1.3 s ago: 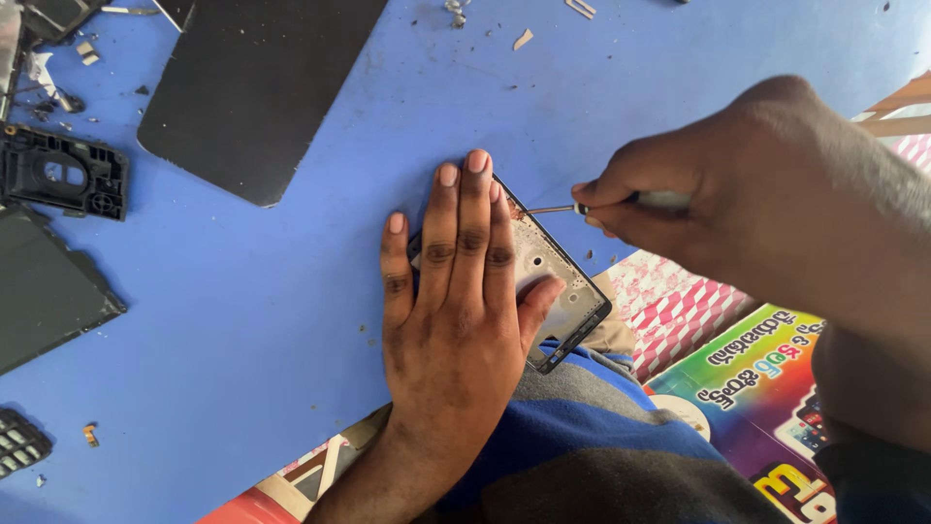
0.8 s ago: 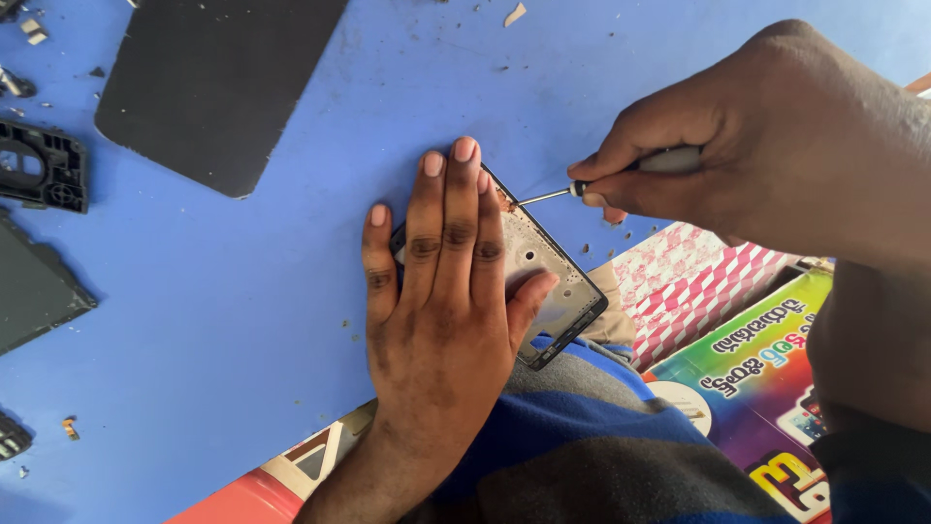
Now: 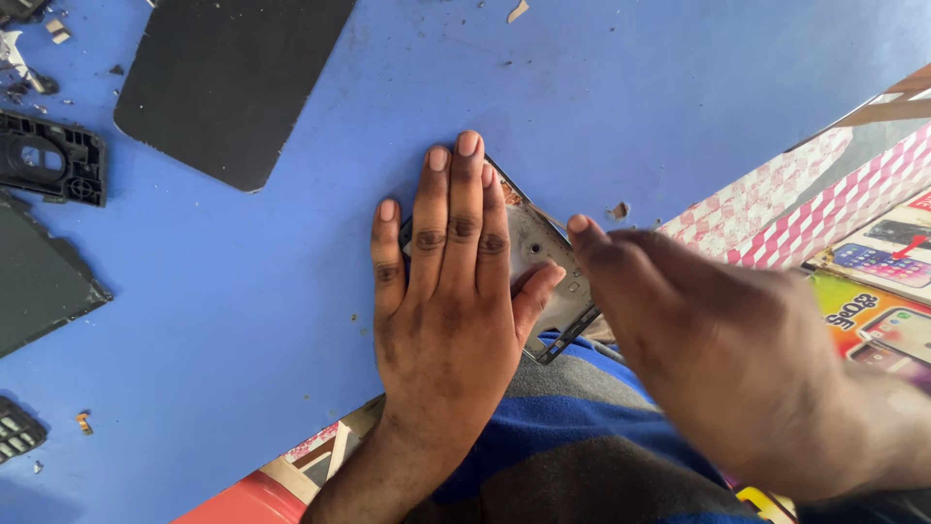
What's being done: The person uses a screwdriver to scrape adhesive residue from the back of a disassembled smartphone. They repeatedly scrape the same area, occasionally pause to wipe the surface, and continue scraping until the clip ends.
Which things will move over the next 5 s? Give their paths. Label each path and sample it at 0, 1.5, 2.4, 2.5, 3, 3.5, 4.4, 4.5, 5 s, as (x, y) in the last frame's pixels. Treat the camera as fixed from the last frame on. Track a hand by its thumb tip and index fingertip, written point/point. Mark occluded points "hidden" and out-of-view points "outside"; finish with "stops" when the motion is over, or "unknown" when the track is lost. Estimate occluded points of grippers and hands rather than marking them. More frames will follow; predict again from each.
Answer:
black and white screwdriver: hidden (641, 207) (626, 219) (615, 219) (669, 208) (870, 215) (672, 155) (669, 154) (639, 177)
disassembled smartphone frame with metal plate: (511, 262) (506, 263) (506, 264) (505, 264) (509, 265) (525, 262) (538, 246) stops
left hand: (562, 263)/(480, 173) (565, 265)/(480, 174) (566, 269)/(478, 177) (568, 271)/(477, 176) (561, 275)/(486, 180) (530, 236)/(498, 195) (534, 196)/(508, 195) (528, 190)/(506, 196) (518, 178)/(497, 189)
right hand: (596, 281)/(581, 229) (602, 211)/(605, 194) (587, 221)/(586, 199) (582, 224)/(582, 199) (646, 208)/(643, 176) outside/(825, 192) (647, 170)/(615, 151) (643, 167)/(615, 152) (589, 184)/(596, 151)

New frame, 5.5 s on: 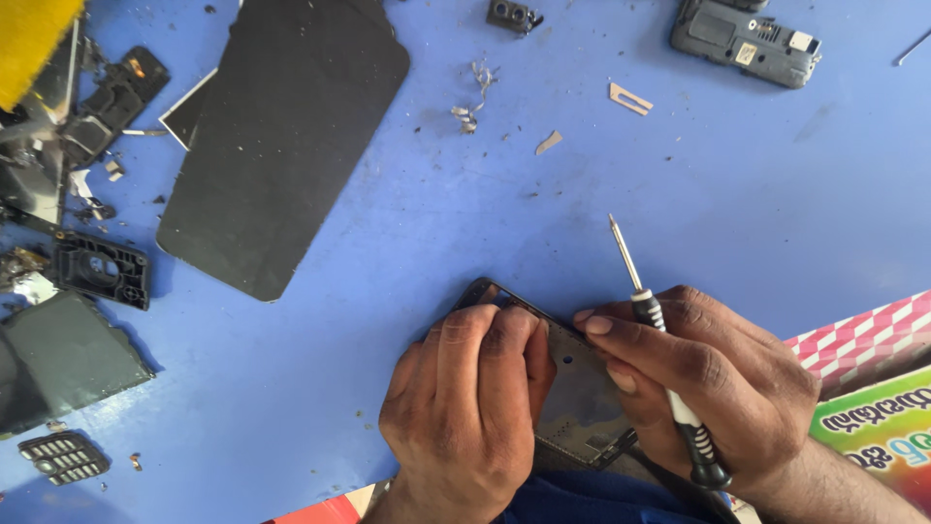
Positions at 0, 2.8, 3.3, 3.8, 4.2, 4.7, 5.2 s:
black and white screwdriver: (662, 354) hidden hidden (775, 317) (824, 283) (824, 325) (745, 353)
disassembled smartphone frame with metal plate: (554, 378) (548, 391) (548, 391) (548, 391) (548, 391) (548, 391) (559, 403)
left hand: (537, 309)/(509, 315) outside outside (120, 452)/(101, 463) (113, 505)/(52, 508) (497, 492)/(345, 401) (524, 462)/(435, 355)

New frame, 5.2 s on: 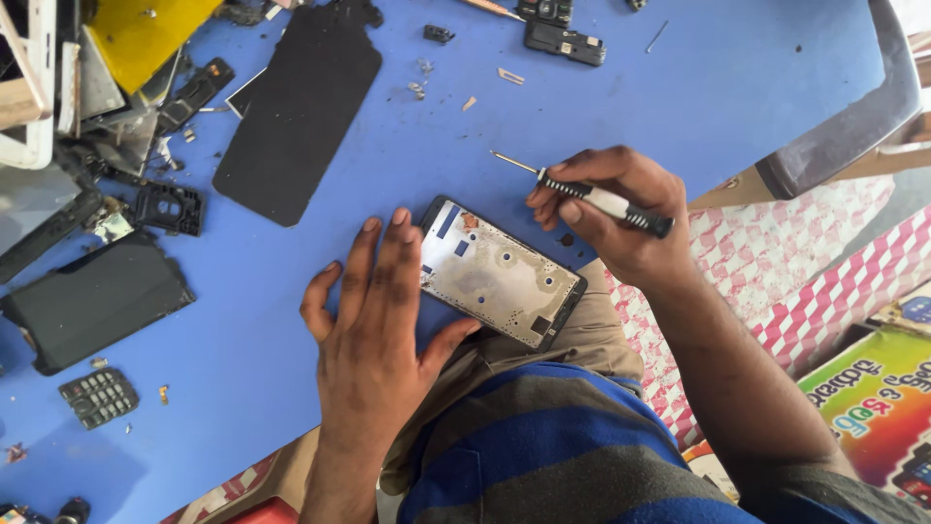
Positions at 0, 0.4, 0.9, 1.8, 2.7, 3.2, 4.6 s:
black and white screwdriver: (585, 194) (586, 212) (569, 268) (556, 264) (562, 249) (569, 257) (553, 252)
disassembled smartphone frame with metal plate: (495, 272) (501, 270) (496, 276) (485, 281) (484, 275) (479, 278) (476, 272)
left hand: (479, 328)/(407, 232) (464, 311)/(438, 251) (504, 303)/(454, 242) (465, 281)/(463, 229) (495, 269)/(464, 202) (487, 270)/(466, 205) (480, 251)/(458, 191)
right hand: (567, 203)/(557, 174) (604, 235)/(566, 184) (546, 262)/(533, 239) (550, 287)/(532, 248) (545, 263)/(539, 243) (544, 258)/(550, 252) (543, 262)/(512, 227)

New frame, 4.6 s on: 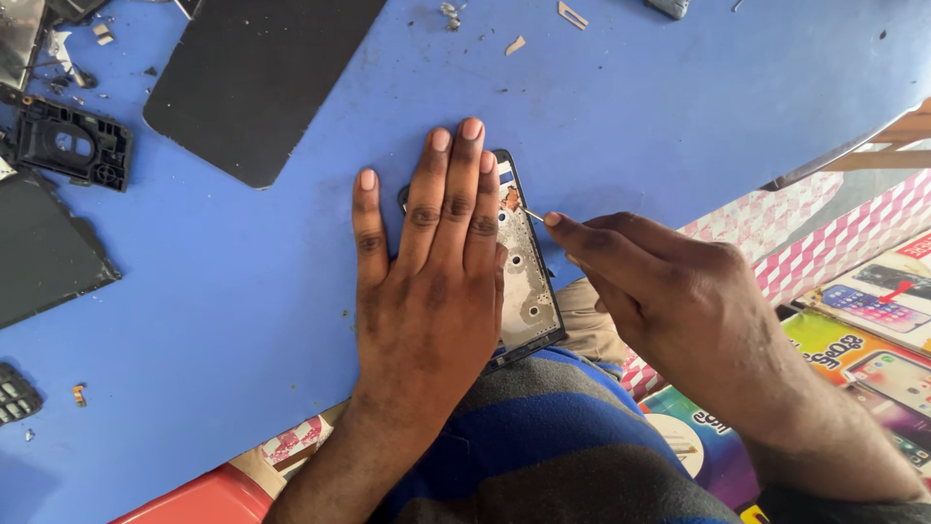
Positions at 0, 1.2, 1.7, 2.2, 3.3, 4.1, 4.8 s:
black and white screwdriver: (599, 259) (583, 259) (586, 261) (573, 262) hidden hidden (577, 283)
disassembled smartphone frame with metal plate: (487, 262) (484, 264) (483, 262) (481, 259) (463, 260) (461, 268) (475, 269)
left hand: (498, 239)/(479, 163) (494, 242)/(473, 162) (494, 234)/(473, 160) (489, 246)/(474, 163) (487, 237)/(466, 171) (488, 242)/(462, 171) (480, 251)/(462, 170)
right hand: (582, 268)/(552, 223) (576, 269)/(543, 218) (572, 260)/(540, 221) (579, 276)/(538, 220) (541, 304)/(509, 215) (522, 312)/(505, 212) (559, 276)/(543, 245)

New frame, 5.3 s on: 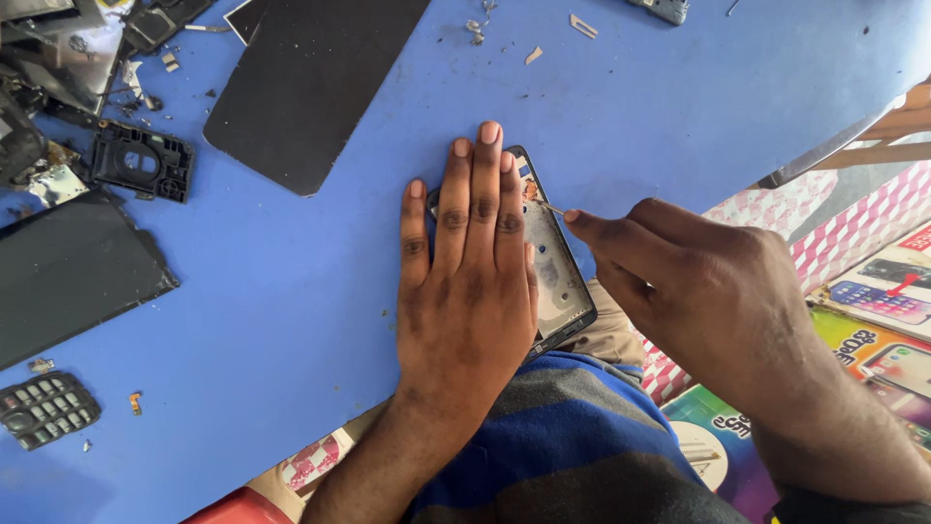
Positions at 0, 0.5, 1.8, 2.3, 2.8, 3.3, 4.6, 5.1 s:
black and white screwdriver: (617, 245) (618, 227) (597, 255) (600, 252) (685, 266) (683, 216) (632, 128) (615, 135)
disassembled smartphone frame with metal plate: (514, 255) (513, 252) (510, 250) (509, 253) (502, 267) (498, 239) (515, 250) (511, 251)
left hand: (518, 247)/(499, 165) (525, 237)/(486, 147) (516, 224)/(489, 151) (509, 237)/(483, 155) (501, 232)/(466, 152) (503, 207)/(474, 123) (547, 226)/(490, 146) (544, 227)/(489, 147)
right hand: (590, 255)/(576, 223) (598, 240)/(579, 218) (592, 253)/(562, 216) (588, 247)/(563, 222) (721, 244)/(643, 242) (777, 207)/(618, 219) (769, 41)/(612, 155) (765, 57)/(590, 157)

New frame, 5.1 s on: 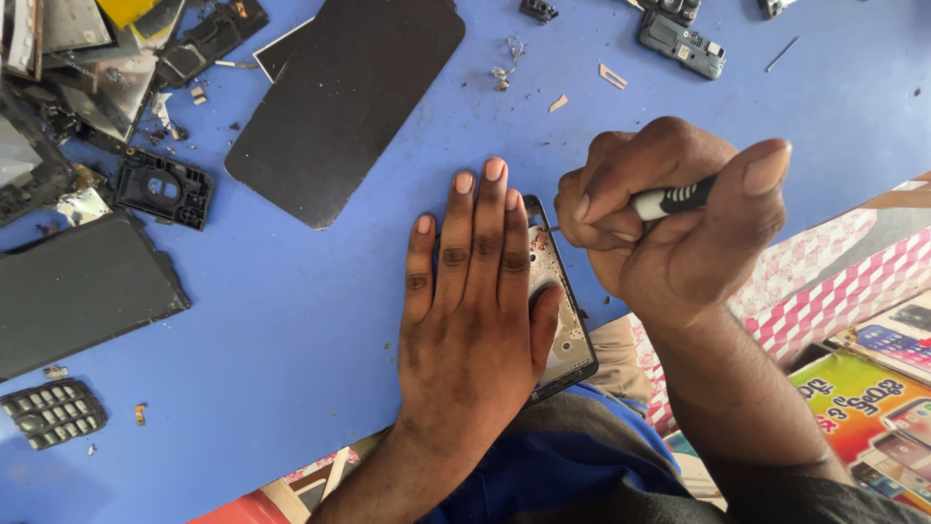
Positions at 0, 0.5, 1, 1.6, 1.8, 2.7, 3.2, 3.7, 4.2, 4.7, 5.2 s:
black and white screwdriver: (634, 208) (594, 273) (664, 161) (677, 238) (691, 254) (641, 293) (642, 293) (617, 287) (660, 152) (642, 145) (660, 229)
right hand: (801, 154)/(607, 224) (673, 272)/(553, 264) (791, 71)/(658, 182) (868, 207)/(669, 261) (898, 236)/(680, 268) (796, 311)/(615, 301) (803, 306)/(620, 302) (752, 291)/(595, 282) (785, 83)/(656, 174) (790, 79)/(639, 168) (853, 184)/(648, 255)

